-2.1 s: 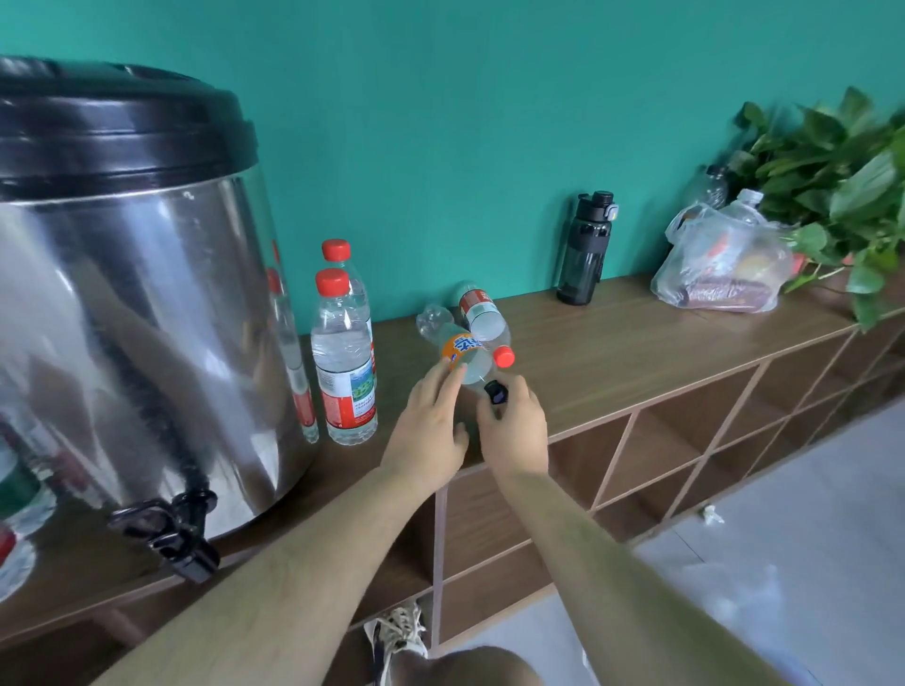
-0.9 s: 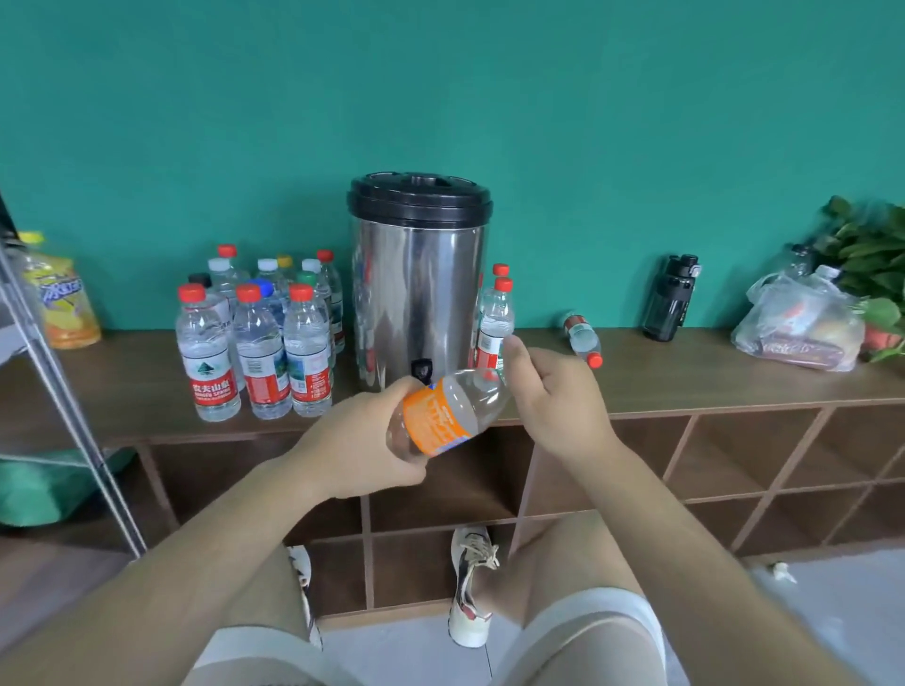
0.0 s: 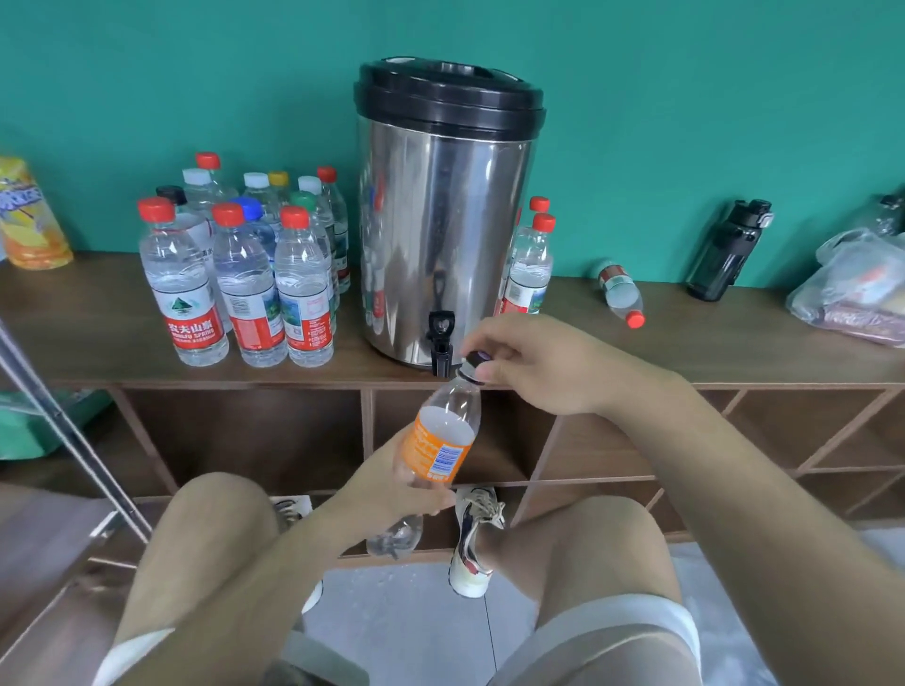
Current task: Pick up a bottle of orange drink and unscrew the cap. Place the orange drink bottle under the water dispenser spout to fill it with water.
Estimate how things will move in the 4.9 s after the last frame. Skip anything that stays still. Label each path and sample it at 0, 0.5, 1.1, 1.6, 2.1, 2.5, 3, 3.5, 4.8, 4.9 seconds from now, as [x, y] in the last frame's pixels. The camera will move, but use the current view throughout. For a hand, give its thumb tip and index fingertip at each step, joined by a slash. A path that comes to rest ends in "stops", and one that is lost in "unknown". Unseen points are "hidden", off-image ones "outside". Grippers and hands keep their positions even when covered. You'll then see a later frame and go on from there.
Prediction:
black bottle cap: [477, 365] [486, 310] hidden hidden hidden [543, 353] [508, 353] [507, 358] [479, 361] [479, 361]
black dispenser tap lever: [441, 324] [441, 324] [442, 327] [437, 339] [447, 363] [449, 367] [449, 367] [449, 367] [440, 358] [448, 357]
left hand: [452, 503]/[451, 452] [455, 494]/[440, 458] [457, 468]/[435, 436] [459, 466]/[436, 434] [460, 466]/[435, 432] [460, 467]/[436, 434] [462, 465]/[438, 431] [461, 467]/[439, 434] stops
right hand: [478, 371]/[463, 360] [465, 307]/[471, 314] [428, 343]/[447, 327] [434, 344]/[449, 341] [433, 373]/[453, 356] [537, 354]/[535, 348] [491, 353]/[500, 343] [496, 356]/[511, 341] [425, 367]/[437, 341] [437, 366]/[440, 340]

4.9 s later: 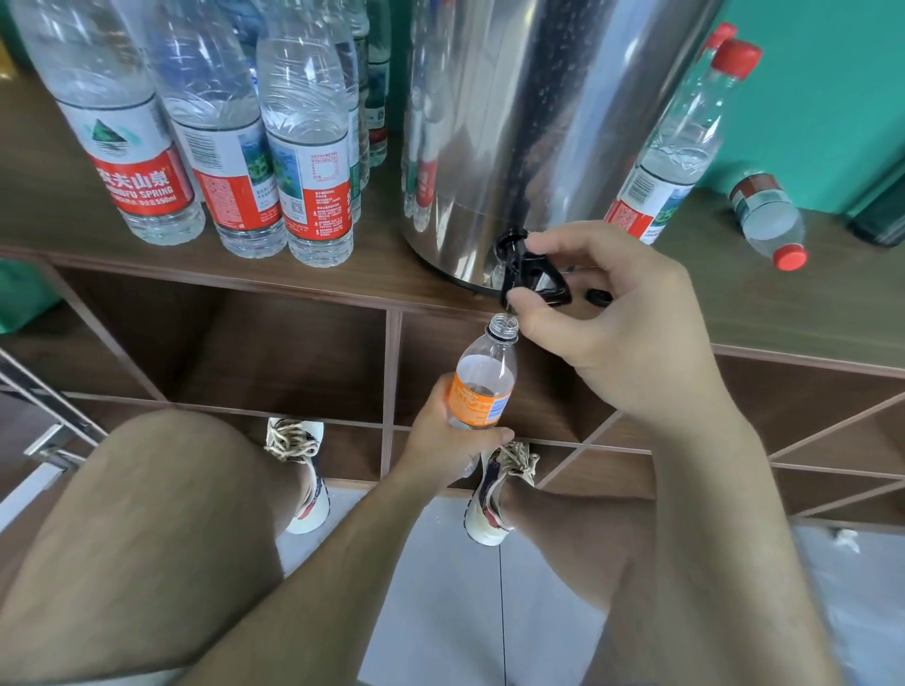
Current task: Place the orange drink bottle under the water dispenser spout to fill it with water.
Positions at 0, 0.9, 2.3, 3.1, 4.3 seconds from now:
right hand: [518, 295]/[530, 251] [550, 318]/[529, 264] [543, 312]/[533, 273] stops

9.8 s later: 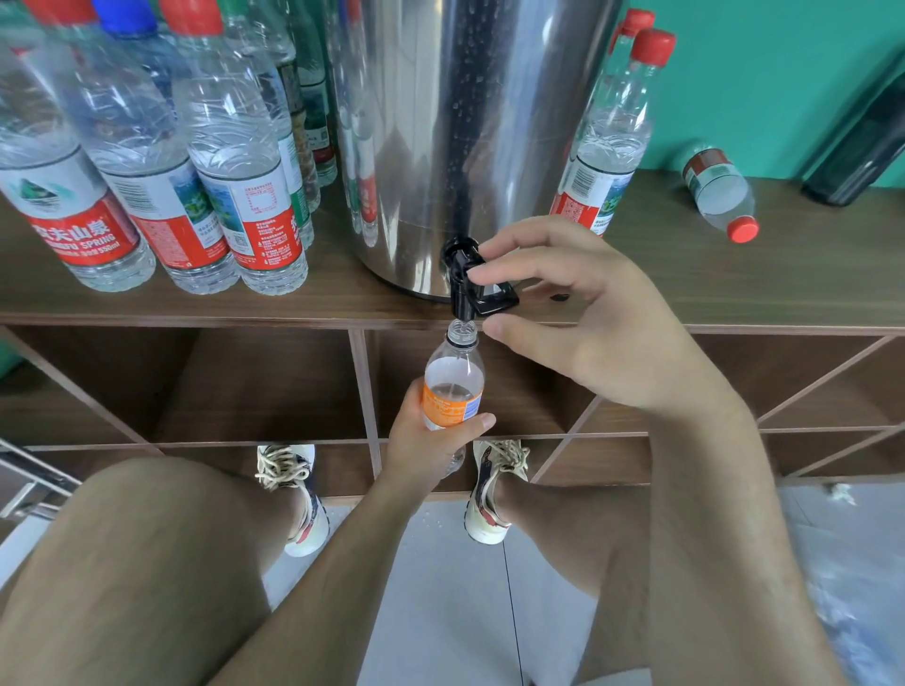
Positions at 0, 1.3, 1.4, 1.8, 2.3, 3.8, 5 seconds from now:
right hand: [493, 323]/[478, 282] [506, 323]/[492, 295] [506, 322]/[492, 294] [507, 323]/[493, 295] [507, 323]/[492, 295] [508, 321]/[493, 299] [499, 321]/[488, 303]

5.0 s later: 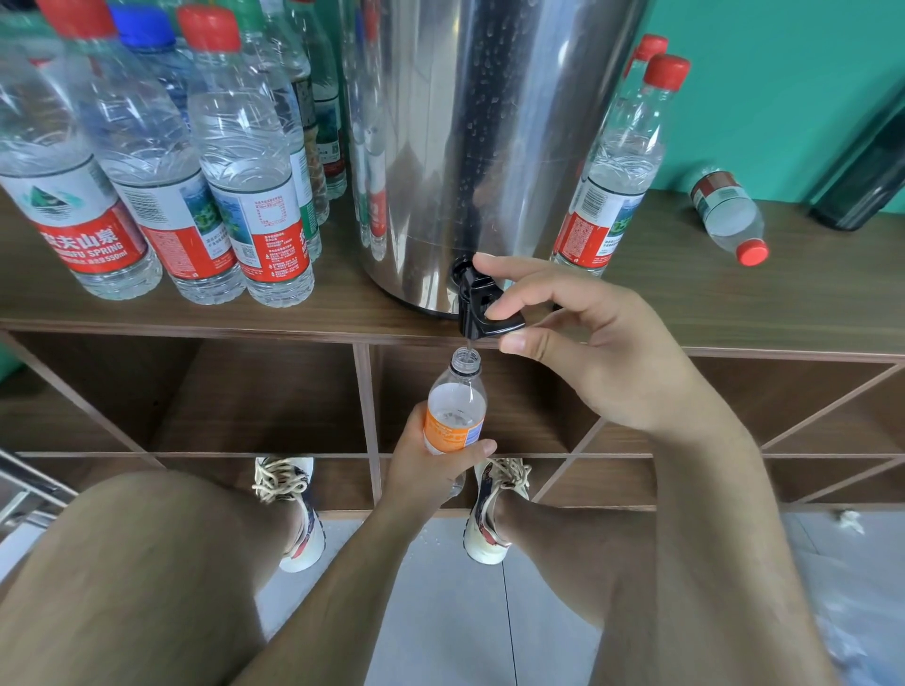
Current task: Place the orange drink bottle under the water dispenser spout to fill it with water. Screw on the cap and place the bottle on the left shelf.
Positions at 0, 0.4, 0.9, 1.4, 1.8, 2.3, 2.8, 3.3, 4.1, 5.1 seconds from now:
clear plastic bottle with orange label: [454, 424] [453, 424] [454, 422] [455, 421] [455, 422] [455, 419] [457, 420] [475, 422] [538, 475] [796, 550]
black bottle cap: hidden hidden hidden hidden hidden hidden [563, 305] [562, 310] [638, 404] hidden
black dispenser tap lever: [498, 318] [499, 317] [499, 313] [499, 310] [499, 309] [482, 247] stops
left hand: [494, 439]/[454, 404] [495, 440]/[455, 406] [496, 439]/[457, 399] [496, 438]/[456, 400] [496, 442]/[458, 402] [496, 441]/[458, 400] [499, 444]/[462, 402] [516, 453]/[480, 407] [570, 541]/[551, 470] unknown
right hand: [507, 341]/[497, 323] [503, 340]/[496, 320] [501, 334]/[498, 315] [503, 332]/[500, 312] [501, 328]/[498, 308] [508, 267]/[493, 265] [553, 319]/[562, 296] [548, 311]/[569, 305] [649, 432]/[628, 382] unknown

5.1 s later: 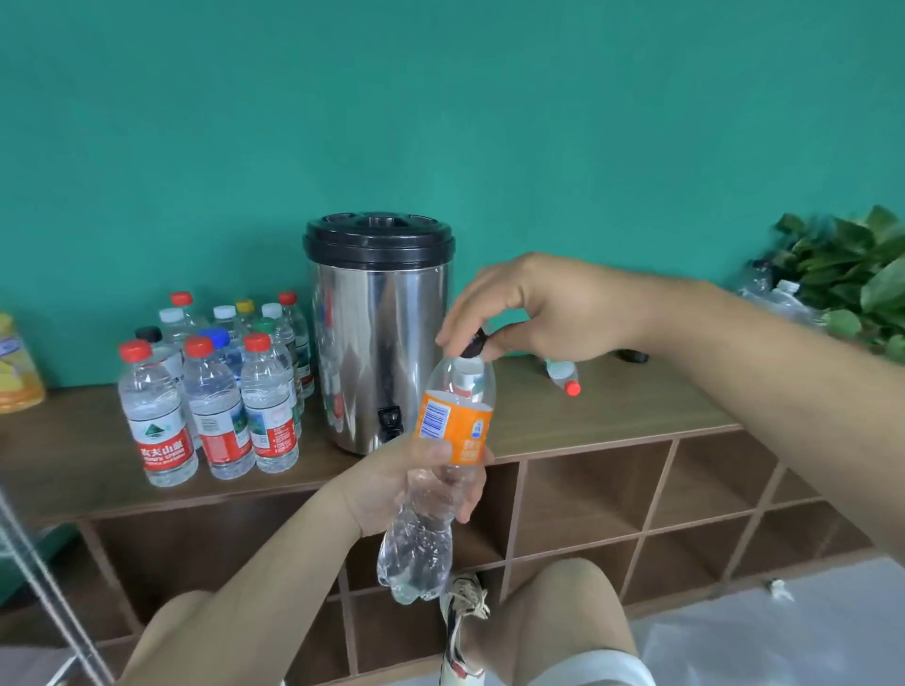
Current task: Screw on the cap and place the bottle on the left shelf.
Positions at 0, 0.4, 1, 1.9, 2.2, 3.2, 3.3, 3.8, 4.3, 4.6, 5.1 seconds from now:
clear plastic bottle with orange label: [441, 474] [436, 458] [448, 461] [451, 473] [459, 465] [526, 419] [533, 411] [532, 372] [525, 352] [511, 354] [511, 350]
black bottle cap: [474, 344] [472, 303] [490, 307] [498, 303] [494, 308] [551, 327] [549, 325] [539, 315] [533, 309] [514, 305] [513, 301]
left hand: [476, 452]/[496, 467] [469, 455]/[487, 455] [475, 461]/[503, 458] [480, 460]/[527, 479] [490, 467]/[520, 467] [565, 435]/[549, 416] [572, 417]/[549, 406] [567, 367]/[540, 357] [548, 376]/[523, 350] [534, 395]/[501, 363] [548, 400]/[535, 372]
right hand: [486, 353]/[452, 346] [491, 320]/[451, 288] [476, 305]/[489, 308] [519, 315]/[478, 290] [468, 284]/[529, 302] [518, 312]/[570, 328] [538, 295]/[587, 322] [548, 275]/[575, 301] [506, 350]/[531, 343] [503, 345]/[522, 334] [557, 378]/[563, 358]

